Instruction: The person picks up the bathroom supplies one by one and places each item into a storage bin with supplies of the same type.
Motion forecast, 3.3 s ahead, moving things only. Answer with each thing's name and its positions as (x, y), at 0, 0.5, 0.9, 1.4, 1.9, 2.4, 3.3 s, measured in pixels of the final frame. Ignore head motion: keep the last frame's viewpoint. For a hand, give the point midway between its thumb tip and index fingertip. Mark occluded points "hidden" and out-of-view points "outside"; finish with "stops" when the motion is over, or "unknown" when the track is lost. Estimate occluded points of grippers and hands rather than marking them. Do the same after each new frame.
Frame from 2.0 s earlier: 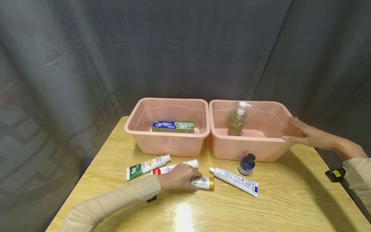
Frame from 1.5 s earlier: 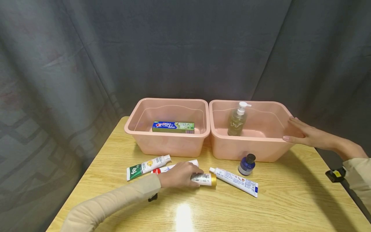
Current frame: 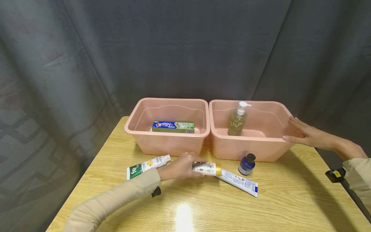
white tube with gold cap: (206, 168) (209, 164) (212, 159) (216, 154) (219, 149) (224, 142) (227, 132)
left hand: (208, 171) (212, 167) (213, 161) (217, 156) (221, 151) (225, 144) (229, 132)

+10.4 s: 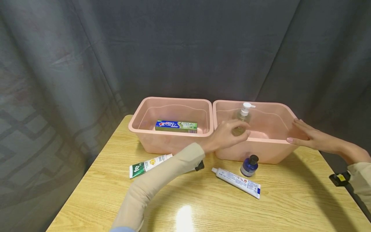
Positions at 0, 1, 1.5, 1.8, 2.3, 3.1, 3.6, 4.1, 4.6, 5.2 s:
left hand: (253, 132) (260, 151) (259, 158) (257, 159) (257, 158) (258, 162) stops

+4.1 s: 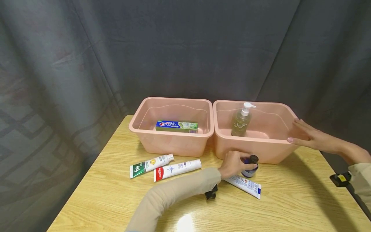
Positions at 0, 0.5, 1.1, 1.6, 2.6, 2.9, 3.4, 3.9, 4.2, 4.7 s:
small blue bottle with black cap: (250, 166) (251, 167) (252, 167) (254, 165) (258, 158) (259, 155) (262, 148) (261, 140) (259, 134) (254, 123)
left hand: (259, 162) (259, 161) (260, 160) (261, 159) (266, 153) (266, 150) (267, 142) (265, 132) (262, 126) (255, 114)

